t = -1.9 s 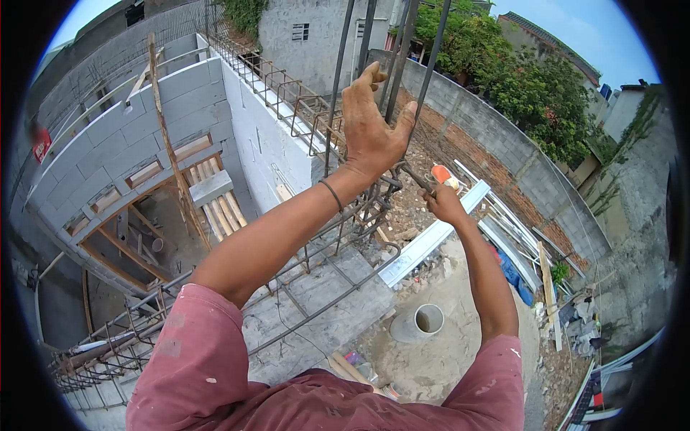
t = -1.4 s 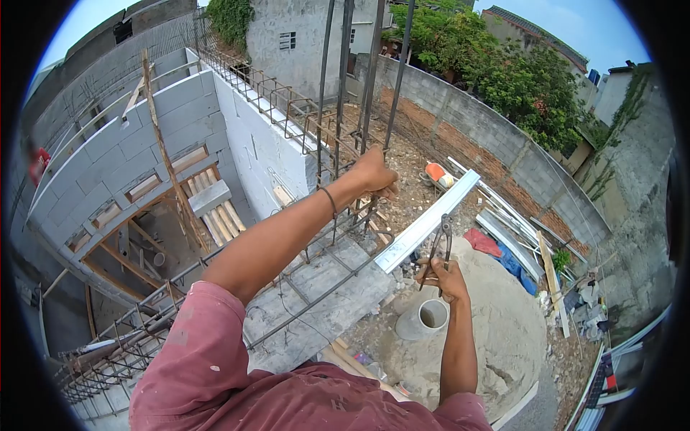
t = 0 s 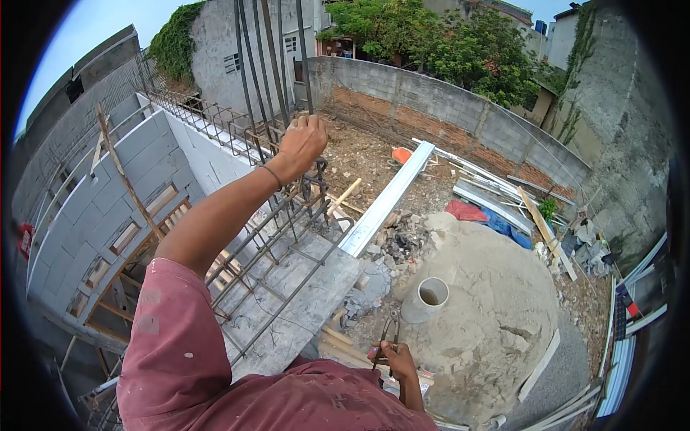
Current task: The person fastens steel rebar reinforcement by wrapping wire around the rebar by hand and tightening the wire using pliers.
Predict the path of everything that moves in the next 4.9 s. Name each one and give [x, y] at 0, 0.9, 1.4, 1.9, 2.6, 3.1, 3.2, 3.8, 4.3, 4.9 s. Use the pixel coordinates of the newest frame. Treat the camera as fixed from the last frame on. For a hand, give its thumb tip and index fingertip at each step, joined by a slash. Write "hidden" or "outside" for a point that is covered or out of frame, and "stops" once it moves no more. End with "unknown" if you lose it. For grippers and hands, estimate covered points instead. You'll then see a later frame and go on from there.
steel tying pliers: [386, 343] [295, 268] [307, 270] [307, 270] [307, 270] [307, 270] [307, 270] [307, 270] [306, 269] [335, 238]
left hand: [311, 137]/[314, 128] [311, 130]/[303, 117] [314, 125]/[306, 118] [311, 123]/[306, 116] [318, 142]/[308, 127] [309, 142]/[309, 135] [298, 142]/[303, 137] [243, 157]/[249, 155] [240, 169]/[246, 168] [211, 199]/[215, 194]
right hand: [384, 341]/[375, 346] [310, 275]/[316, 269] [323, 136]/[320, 139] [312, 132]/[305, 129] [321, 135]/[317, 137] [322, 160]/[324, 157] [331, 152]/[330, 151] [349, 174]/[345, 176] [325, 246]/[325, 234] [320, 259]/[331, 269]

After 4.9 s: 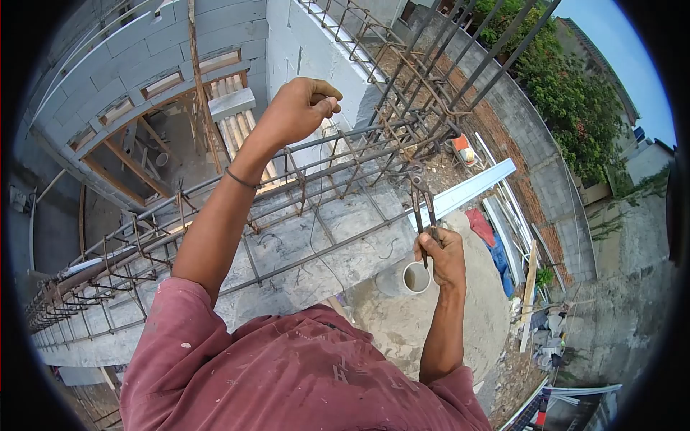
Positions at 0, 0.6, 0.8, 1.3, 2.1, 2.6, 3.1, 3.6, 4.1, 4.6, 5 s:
steel tying pliers: [424, 213] [370, 93] [371, 97] [367, 98] [370, 95] [371, 93] [370, 97] [416, 211] [377, 134] [373, 108] [373, 104]
left hand: [336, 101]/[339, 97] [292, 137]/[293, 125] [296, 137]/[295, 125] [300, 144]/[301, 134] [303, 145]/[302, 138] [303, 147]/[303, 138] [303, 146]/[303, 139] [304, 146]/[304, 138] [309, 160]/[302, 144] [310, 153]/[301, 140] [312, 154]/[301, 142]
right hand: [415, 236]/[415, 249] [380, 85]/[362, 70] [381, 93]/[365, 75] [391, 82]/[368, 91] [376, 85]/[356, 78] [381, 84]/[359, 73] [390, 83]/[368, 91] [412, 225]/[416, 246] [411, 132]/[372, 128] [394, 107]/[369, 98] [393, 103]/[373, 99]

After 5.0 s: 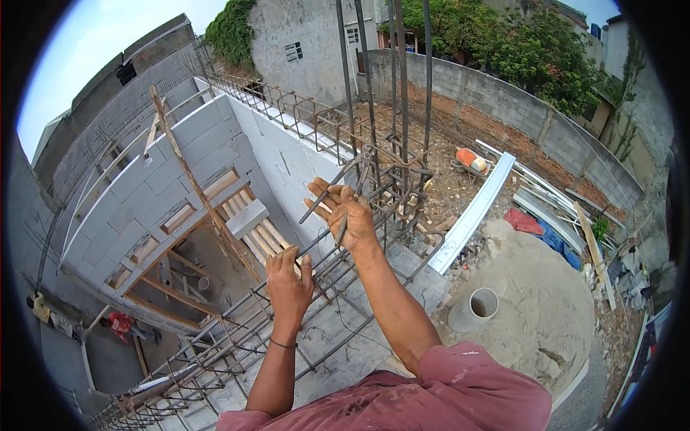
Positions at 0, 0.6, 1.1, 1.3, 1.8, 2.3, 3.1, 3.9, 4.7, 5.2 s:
steel tying pliers: [344, 189] [338, 188] [341, 187] [363, 187] [408, 202] [344, 186] [429, 307] [497, 360] [471, 348] [460, 346]
left hand: [306, 257]/[296, 250] [305, 259]/[299, 253] [300, 259]/[295, 253] [302, 262]/[296, 255] [298, 257]/[291, 251] [309, 256]/[303, 250] [339, 174]/[337, 165] [379, 149]/[377, 141] [394, 136]/[380, 139] [380, 148]/[379, 141]
right hand: [350, 188]/[334, 192] [336, 165]/[333, 178] [335, 167]/[331, 179] [343, 184]/[345, 192] [391, 198]/[400, 206] [337, 172]/[330, 184] [422, 315]/[399, 308] [493, 361]/[480, 352] [466, 347]/[455, 344] [455, 348]/[444, 344]

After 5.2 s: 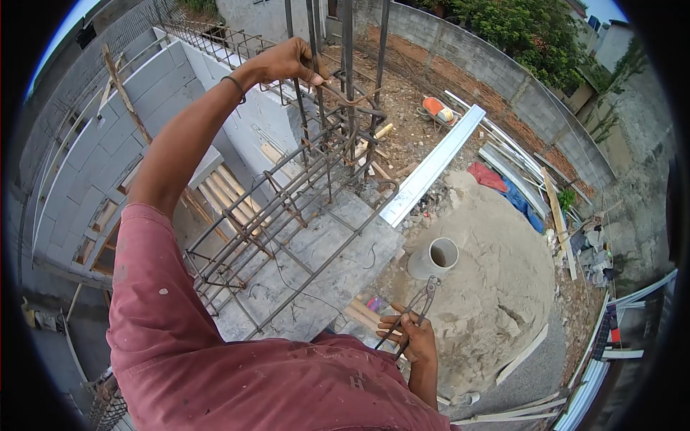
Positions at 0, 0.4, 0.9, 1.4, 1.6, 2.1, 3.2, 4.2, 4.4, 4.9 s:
steel tying pliers: [413, 311] [414, 313] [421, 316] [424, 326] [425, 331] [422, 321] [379, 288] [309, 244] [310, 244] [319, 236]
rusty rectangular rebar stirrup: [347, 97] [348, 97] [346, 96] [344, 94] [343, 98] [340, 95] [335, 85] stops
left hand: [322, 85]/[323, 77] [325, 78]/[319, 73] [313, 81]/[312, 78] [309, 74]/[308, 77] [308, 80]/[311, 76] [309, 89]/[309, 91] [314, 106]/[316, 107] [319, 116]/[324, 114] [332, 112]/[338, 110] [281, 73]/[285, 76]
right hand: [406, 314]/[395, 306] [405, 314]/[394, 308] [411, 318]/[398, 311] [415, 328]/[402, 318] [415, 334]/[402, 323] [413, 322]/[403, 312] [370, 293]/[363, 286] [331, 249]/[330, 236] [331, 249]/[329, 233] [368, 130]/[400, 105]

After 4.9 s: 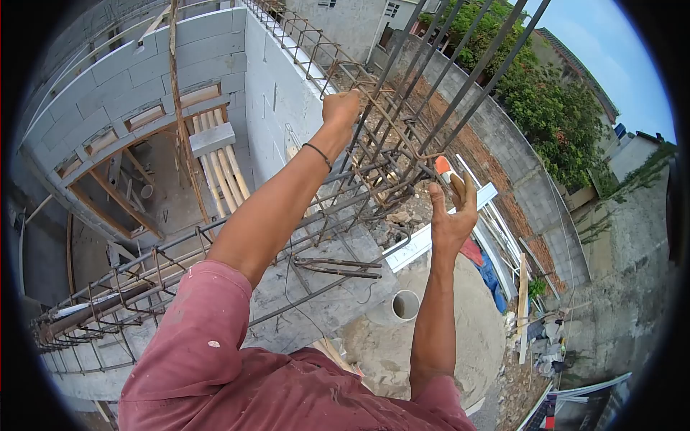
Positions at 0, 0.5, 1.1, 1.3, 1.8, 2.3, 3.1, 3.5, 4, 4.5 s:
steel tying pliers: [335, 267] [335, 267] [335, 267] [335, 267] [386, 249] [441, 226] [442, 186] [453, 179] [407, 213] [352, 133]
rusty rectangular rebar stirrup: [394, 124] [409, 129] [406, 127] [402, 129] [409, 122] [403, 128] [402, 126] [403, 121] stops
left hand: [360, 96]/[360, 100] [369, 94]/[366, 92] [372, 96]/[366, 91] [371, 99]/[367, 94] [366, 96]/[371, 95] [367, 96]/[369, 92] [363, 98]/[368, 96] [359, 94]/[367, 92] [354, 95]/[364, 93] [336, 92]/[357, 88]
right hand: [427, 188]/[457, 176] [405, 157]/[445, 145] [408, 154]/[447, 147] [388, 211]/[406, 197] [346, 279]/[345, 268] [440, 255]/[449, 263] [445, 213]/[453, 205] [452, 210]/[457, 200] [393, 247]/[395, 260] [362, 143]/[354, 153]

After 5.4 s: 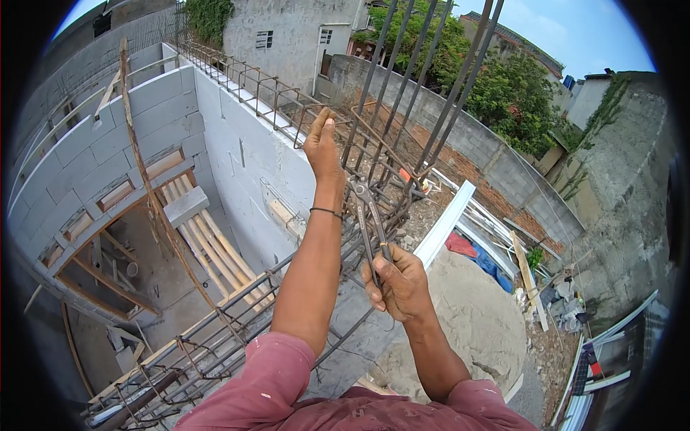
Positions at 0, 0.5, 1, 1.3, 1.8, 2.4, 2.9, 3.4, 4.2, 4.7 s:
steel tying pliers: [372, 226] [441, 221] [447, 202] [451, 197] [444, 198] [456, 193] [476, 199] [451, 239] [451, 205] [460, 195]
rusty rectangular rebar stirrup: [385, 142] [393, 154] [390, 149] [389, 143] [388, 140] [395, 147] [395, 147] [395, 147] [398, 147] [397, 140]
left hand: [331, 120]/[327, 108] [392, 142]/[383, 150] [402, 157]/[404, 163] [404, 155]/[405, 162] [400, 149]/[401, 155] [380, 102]/[383, 91] [383, 105]/[374, 101] [381, 155]/[381, 112] [410, 165]/[432, 165] [409, 163]/[433, 162]
right hand: [382, 257]/[378, 265] [449, 247]/[456, 242] [461, 226]/[465, 218] [457, 227]/[462, 221] [454, 222]/[461, 220] [464, 220]/[473, 218] [478, 228]/[487, 236] [448, 270]/[452, 273] [469, 230]/[475, 222] [470, 225]/[475, 218]

